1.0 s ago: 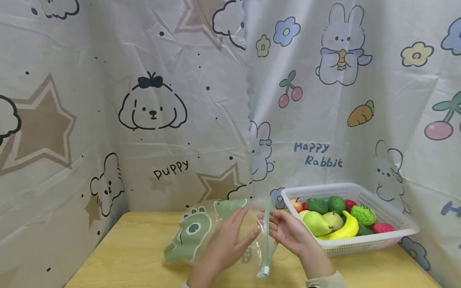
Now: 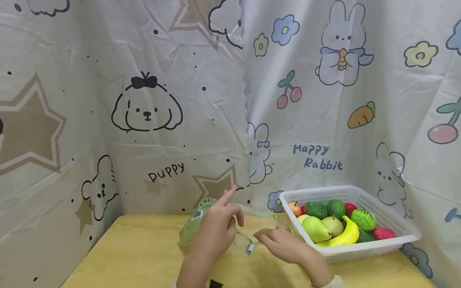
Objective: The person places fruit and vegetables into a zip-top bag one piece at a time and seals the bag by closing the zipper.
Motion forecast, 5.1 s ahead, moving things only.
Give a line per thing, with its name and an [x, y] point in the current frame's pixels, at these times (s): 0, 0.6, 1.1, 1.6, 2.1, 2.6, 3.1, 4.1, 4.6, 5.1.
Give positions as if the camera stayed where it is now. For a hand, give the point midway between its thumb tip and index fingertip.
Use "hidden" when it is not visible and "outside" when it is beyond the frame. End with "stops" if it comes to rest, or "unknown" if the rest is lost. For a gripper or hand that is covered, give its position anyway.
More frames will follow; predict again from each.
clear zip-top bag with green print: [230, 226] [230, 219] [239, 222] [239, 213] [242, 217] [243, 218] [245, 220] [243, 214] stops
green pear: [316, 229] [316, 229] [313, 225] [287, 201] hidden hidden hidden hidden hidden [218, 249]
yellow banana: [348, 234] [348, 234] [348, 234] [348, 234] [348, 234] [348, 234] [348, 234] [339, 239] [331, 230] [326, 210]
left hand: [229, 218] [242, 213] [240, 221] [250, 209] [251, 208] [248, 210] [251, 233] [239, 217] stops
right hand: [249, 231] [298, 213] [303, 221] [282, 198] [267, 209] [267, 219] [272, 218] [333, 223] [318, 215] [324, 191]

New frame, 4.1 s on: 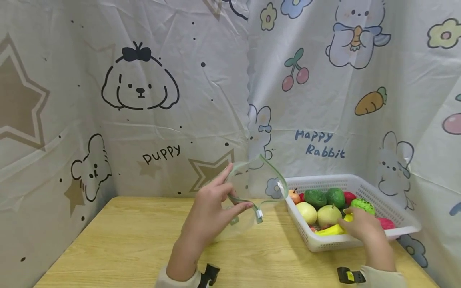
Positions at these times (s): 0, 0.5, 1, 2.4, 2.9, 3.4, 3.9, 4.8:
yellow banana: [338, 228] [331, 219] [329, 198] [242, 224] [235, 222] [234, 217] [228, 220] [219, 224]
round pale yellow pear: [306, 214] [306, 214] [306, 214] [306, 214] [306, 214] [306, 214] [286, 217] [287, 218]
white plastic basket: [349, 214] [349, 214] [349, 214] [349, 214] [349, 214] [349, 214] [338, 223] [339, 224]
left hand: [237, 203] [235, 202] [235, 202] [240, 205] [236, 202] [234, 201] [230, 201] [227, 200]
right hand: [332, 212] [318, 203] [327, 180] [296, 183] [313, 189] [297, 211] [280, 217] [277, 222]

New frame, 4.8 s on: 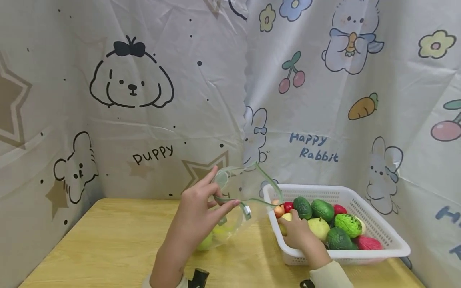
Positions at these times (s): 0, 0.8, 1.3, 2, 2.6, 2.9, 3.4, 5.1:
clear zip-top bag with green print: [233, 208] [231, 207] [231, 208] [235, 213] [228, 217] [229, 216] [231, 200] [218, 213]
yellow banana: [220, 232] [217, 232] [221, 232] [224, 235] [231, 251] [233, 250] [240, 207] [203, 242]
round pale yellow pear: [286, 223] [287, 205] [284, 180] [264, 192] [224, 242] [225, 240] [239, 227] [191, 259]
left hand: [224, 204] [222, 202] [227, 205] [232, 204] [223, 192] [222, 192] [217, 198] [216, 192]
right hand: [271, 225] [279, 199] [279, 178] [257, 187] [262, 194] [262, 206] [255, 184] [321, 231]

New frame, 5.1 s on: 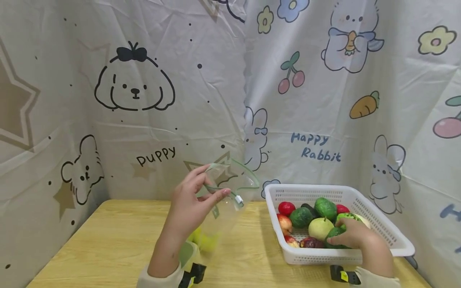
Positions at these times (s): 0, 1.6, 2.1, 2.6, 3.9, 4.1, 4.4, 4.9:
clear zip-top bag with green print: [218, 212] [231, 221] [232, 220] [233, 223] stops
yellow banana: [203, 241] [221, 255] [227, 256] [227, 257] [229, 257] [230, 256] [230, 256] [227, 257]
round pale yellow pear: [189, 254] [198, 258] stops
round pale yellow pear: [321, 229] [321, 229] [321, 229] [320, 228] [316, 201] [312, 189] [293, 190] [273, 197]
dark green avocado: [337, 236] [231, 239] [213, 239] stops
left hand: [215, 192] [228, 198] [226, 197] [229, 200] [228, 201] stops
right hand: [323, 231] [279, 185] [302, 194] [311, 220] [303, 192] [300, 185] [277, 187] [260, 192]

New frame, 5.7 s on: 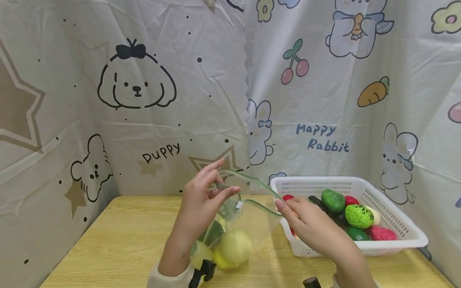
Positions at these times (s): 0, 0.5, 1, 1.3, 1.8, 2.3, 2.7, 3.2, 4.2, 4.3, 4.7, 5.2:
clear zip-top bag with green print: [234, 222] [226, 214] [233, 215] [237, 217] [237, 217] [237, 217] [238, 217] [238, 217] [243, 218] stops
yellow banana: [221, 261] [226, 249] [242, 252] [244, 254] stops
round pale yellow pear: [200, 254] [204, 257] [218, 261] [219, 262] [220, 263] stops
round pale yellow pear: [235, 247] [231, 225] [249, 227] [251, 227] [250, 228] [250, 228] [251, 229] [251, 228] [254, 228] [254, 228] stops
dark green avocado: [212, 232] [205, 230] [218, 233] [220, 233] [220, 234] [221, 234] [221, 234] [221, 234] [224, 235] stops
bumpy bright green fruit: [359, 216] [359, 216] [359, 216] [359, 216] [359, 216] [355, 214] [356, 214] [354, 191] [313, 168] [308, 171] [294, 176] [267, 206]
left hand: [226, 191] [210, 185] [215, 188] [215, 186] [216, 184] [217, 183] [217, 184] [217, 184] [224, 187] [225, 187] stops
right hand: [267, 207] [266, 180] [267, 179] [282, 175] [331, 181] [344, 207] [346, 208] [342, 185] [300, 175] [297, 177] [286, 182] [283, 181]

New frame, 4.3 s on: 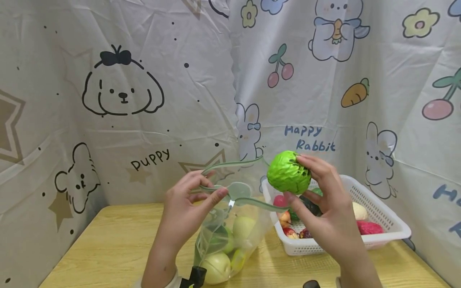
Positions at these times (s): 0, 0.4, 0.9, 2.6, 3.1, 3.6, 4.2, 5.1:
clear zip-top bag with green print: [234, 221] [234, 222] [236, 222] [240, 226] [242, 230] [228, 218] [224, 219] [226, 224]
yellow banana: [238, 259] [238, 259] [239, 258] hidden hidden hidden [217, 227] [214, 231]
round pale yellow pear: [216, 268] [215, 268] [216, 267] [211, 266] [213, 268] [209, 264] [207, 265] [210, 268]
round pale yellow pear: [246, 230] [246, 230] [247, 234] [251, 236] [256, 239] [231, 229] [229, 223] [229, 220]
dark green avocado: [217, 239] [217, 239] [217, 239] [213, 235] [217, 238] [204, 241] [200, 240] [204, 240]
bumpy bright green fruit: [289, 174] [276, 179] [255, 209] [227, 257] [233, 258] [225, 253] [224, 246] [229, 249]
wrinkled dark red fruit: [307, 234] [307, 234] [307, 234] [307, 234] [307, 232] [307, 231] [310, 222] [307, 168]
left hand: [216, 191] [218, 192] [219, 191] [228, 196] [232, 195] [217, 176] [216, 190] [217, 196]
right hand: [285, 178] [275, 183] [272, 182] unknown

